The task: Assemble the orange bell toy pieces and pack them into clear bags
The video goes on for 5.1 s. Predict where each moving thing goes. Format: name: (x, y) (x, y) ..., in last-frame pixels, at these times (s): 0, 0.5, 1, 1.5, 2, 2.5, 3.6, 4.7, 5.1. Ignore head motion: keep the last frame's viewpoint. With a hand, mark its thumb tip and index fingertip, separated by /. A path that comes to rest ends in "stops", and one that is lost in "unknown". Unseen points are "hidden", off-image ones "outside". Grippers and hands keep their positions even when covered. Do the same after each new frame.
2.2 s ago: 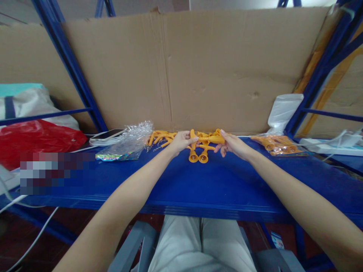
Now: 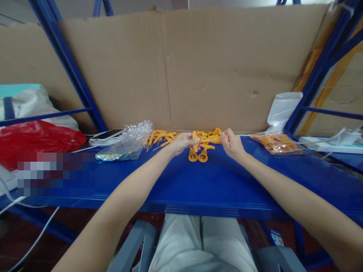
right hand: (220, 133)/(224, 138) (223, 133)/(225, 138) (221, 132)/(222, 139) (216, 146)/(213, 134) (214, 146)/(212, 139) (217, 145)/(214, 144) (220, 148)/(219, 149) (216, 143)/(218, 140) (217, 142)/(219, 139)

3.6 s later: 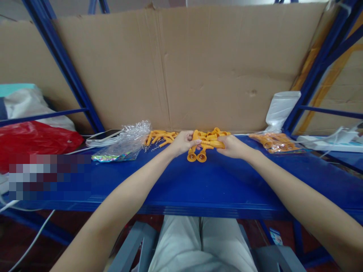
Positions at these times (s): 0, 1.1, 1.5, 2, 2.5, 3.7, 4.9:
orange T-handle with screw shaft: (196, 139) (195, 139) (196, 139) (195, 139) (194, 138) (187, 131) (192, 139)
orange bell-shaped body: (216, 144) (213, 141) (213, 140) (212, 141) (211, 141) (208, 134) (209, 141)
left hand: (205, 142)/(201, 141) (203, 140)/(198, 142) (201, 140)/(199, 143) (204, 140)/(199, 142) (202, 140)/(198, 143) (197, 132)/(190, 130) (193, 128)/(192, 141)
right hand: (219, 147)/(218, 149) (215, 143)/(216, 139) (216, 142)/(217, 138) (214, 142)/(216, 139) (213, 142)/(214, 140) (205, 140)/(207, 134) (211, 145)/(213, 141)

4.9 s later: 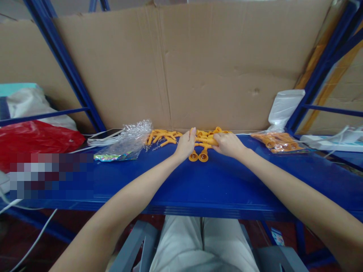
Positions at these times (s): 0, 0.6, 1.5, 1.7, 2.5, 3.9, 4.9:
orange T-handle with screw shaft: (194, 139) (192, 136) (193, 137) (195, 137) (190, 135) (177, 143) (187, 146)
orange bell-shaped body: (211, 141) (207, 138) (207, 139) (209, 139) (207, 136) (183, 153) (186, 156)
left hand: (195, 128)/(193, 140) (192, 125)/(191, 139) (193, 125)/(191, 139) (195, 125)/(192, 139) (187, 124)/(186, 137) (179, 140)/(178, 141) (183, 143)/(184, 146)
right hand: (213, 144)/(215, 140) (211, 141)/(211, 138) (207, 143)/(210, 139) (210, 143)/(211, 139) (210, 150)/(209, 133) (211, 150)/(208, 146) (229, 142)/(224, 139)

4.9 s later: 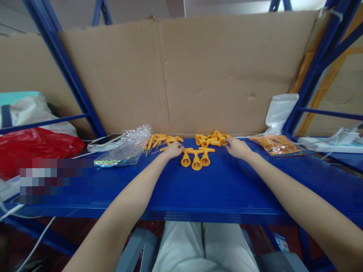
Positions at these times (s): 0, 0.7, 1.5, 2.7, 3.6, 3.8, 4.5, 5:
orange T-handle with screw shaft: hidden hidden (174, 142) (182, 138) (188, 140) stops
orange bell-shaped body: (223, 141) (221, 143) (222, 141) (212, 140) stops
left hand: (182, 147)/(183, 150) (172, 147)/(176, 141) (180, 134)/(178, 134) (182, 134)/(182, 135) (188, 137)/(189, 138) stops
right hand: (227, 145)/(223, 142) (219, 147)/(219, 143) (222, 146)/(221, 140) (216, 145)/(213, 137) (214, 145)/(209, 137) (213, 146)/(210, 138) (214, 137)/(216, 144) (213, 140)/(215, 141)

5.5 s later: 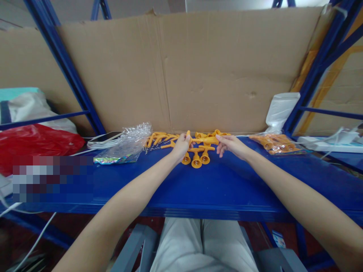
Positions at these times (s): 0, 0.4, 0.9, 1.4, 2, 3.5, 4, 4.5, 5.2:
right hand: (214, 134)/(218, 143) (212, 142)/(212, 137) (212, 136)/(216, 147) (211, 139)/(213, 141) (213, 132)/(214, 147) (209, 145)/(211, 137) (212, 149)/(215, 149) (209, 149)/(210, 137) (213, 145)/(212, 145)

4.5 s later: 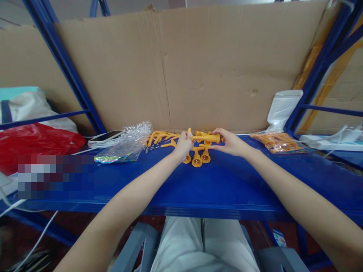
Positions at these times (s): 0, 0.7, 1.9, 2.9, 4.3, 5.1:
right hand: (210, 148)/(210, 136) (214, 144)/(213, 144) (214, 143)/(213, 139) (212, 148)/(209, 142) (213, 145)/(211, 141) (212, 146)/(210, 134)

